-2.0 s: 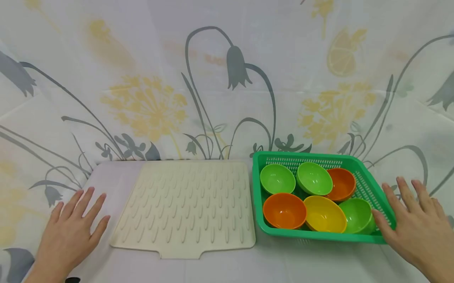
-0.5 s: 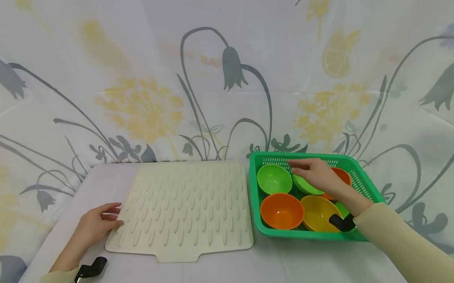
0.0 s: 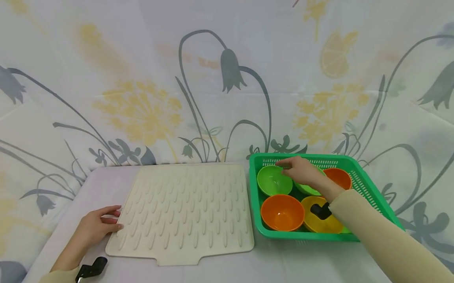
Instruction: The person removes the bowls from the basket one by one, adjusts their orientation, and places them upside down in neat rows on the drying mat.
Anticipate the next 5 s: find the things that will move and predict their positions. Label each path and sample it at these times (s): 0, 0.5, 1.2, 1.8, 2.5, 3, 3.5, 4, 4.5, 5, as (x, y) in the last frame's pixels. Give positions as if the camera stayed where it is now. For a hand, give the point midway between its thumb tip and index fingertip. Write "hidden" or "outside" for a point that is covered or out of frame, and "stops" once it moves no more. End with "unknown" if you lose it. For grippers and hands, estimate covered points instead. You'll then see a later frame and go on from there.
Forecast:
green plastic bowl: (275, 182) (275, 182) (280, 184) (283, 175) (285, 179) (272, 193) (252, 204) (233, 209) (224, 205) (214, 205)
left hand: (124, 215) (126, 215) (125, 216) (126, 216) (125, 215) (145, 202) (190, 201) (218, 209) (215, 205) (206, 203)
right hand: (280, 167) (283, 167) (284, 170) (295, 165) (297, 166) (284, 178) (265, 186) (249, 191) (241, 191) (233, 192)

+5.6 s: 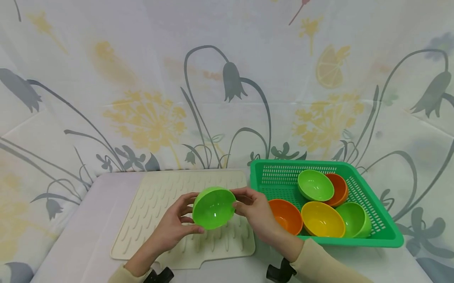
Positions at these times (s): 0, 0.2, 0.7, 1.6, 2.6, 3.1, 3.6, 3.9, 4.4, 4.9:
green plastic bowl: (214, 208) (213, 207) (207, 203) (210, 207) (193, 203) (178, 195) (168, 187) (165, 184) stops
left hand: (206, 210) (204, 210) (201, 209) (201, 210) (190, 203) (177, 194) (167, 187) (164, 184) (163, 181) (160, 182)
right hand: (234, 197) (232, 198) (227, 198) (226, 200) (208, 200) (194, 192) (185, 187) (183, 187) (178, 190) (176, 192)

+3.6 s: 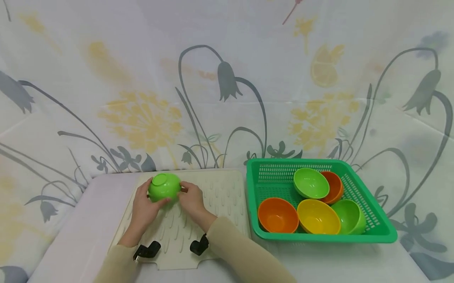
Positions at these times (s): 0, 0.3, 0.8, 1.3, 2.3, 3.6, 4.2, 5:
orange plastic bowl: (278, 215) (278, 215) (278, 215) (278, 215) (278, 215) (278, 215) (278, 215) (282, 203)
right hand: (182, 187) (179, 187) (175, 190) (173, 192) (202, 163) (276, 197) (279, 200) (288, 188)

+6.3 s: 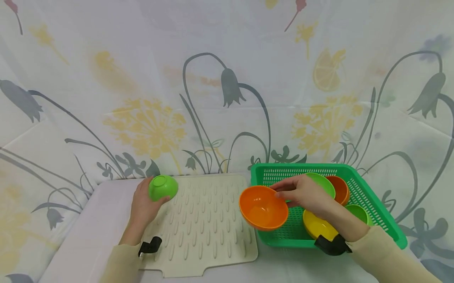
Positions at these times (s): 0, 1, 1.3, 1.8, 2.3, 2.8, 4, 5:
orange plastic bowl: (264, 208) (228, 217) (225, 219) (224, 220) (223, 218) (223, 216) (223, 215) (219, 212)
left hand: (164, 186) (212, 215) (215, 217) (215, 217) (211, 221) (212, 216) (215, 221) (212, 213)
right hand: (274, 191) (243, 203) (240, 205) (239, 207) (242, 208) (242, 209) (235, 202) (231, 204)

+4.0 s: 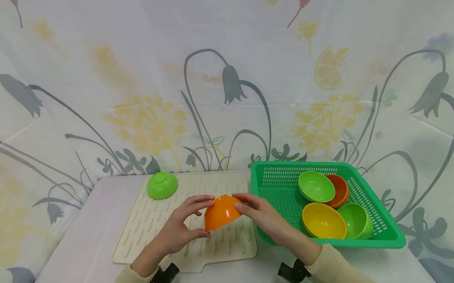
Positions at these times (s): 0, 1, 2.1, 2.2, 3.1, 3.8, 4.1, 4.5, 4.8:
orange plastic bowl: (223, 212) (219, 209) (203, 204) (202, 203) (199, 189) (196, 186) stops
left hand: (214, 218) (212, 211) (201, 203) (201, 201) (198, 187) (195, 185) stops
right hand: (234, 199) (231, 201) (213, 199) (213, 198) (211, 185) (211, 186) (209, 188) (208, 190) (207, 190)

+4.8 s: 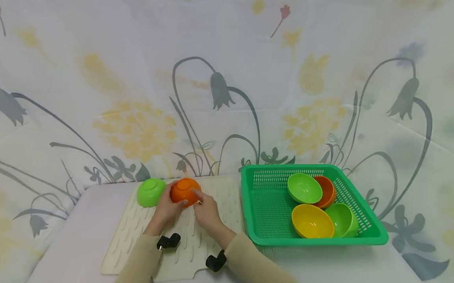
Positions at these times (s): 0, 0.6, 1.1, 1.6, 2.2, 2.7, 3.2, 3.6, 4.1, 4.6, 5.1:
green plastic bowl: (304, 189) (304, 189) (304, 189) (304, 189) (304, 189) (297, 190) (297, 189) (299, 187) (297, 186) (291, 197) (282, 202)
right hand: (198, 195) (212, 183) (268, 176) (302, 192) (316, 179) (310, 186) (308, 183) (310, 180) (308, 177) (300, 185) (290, 190)

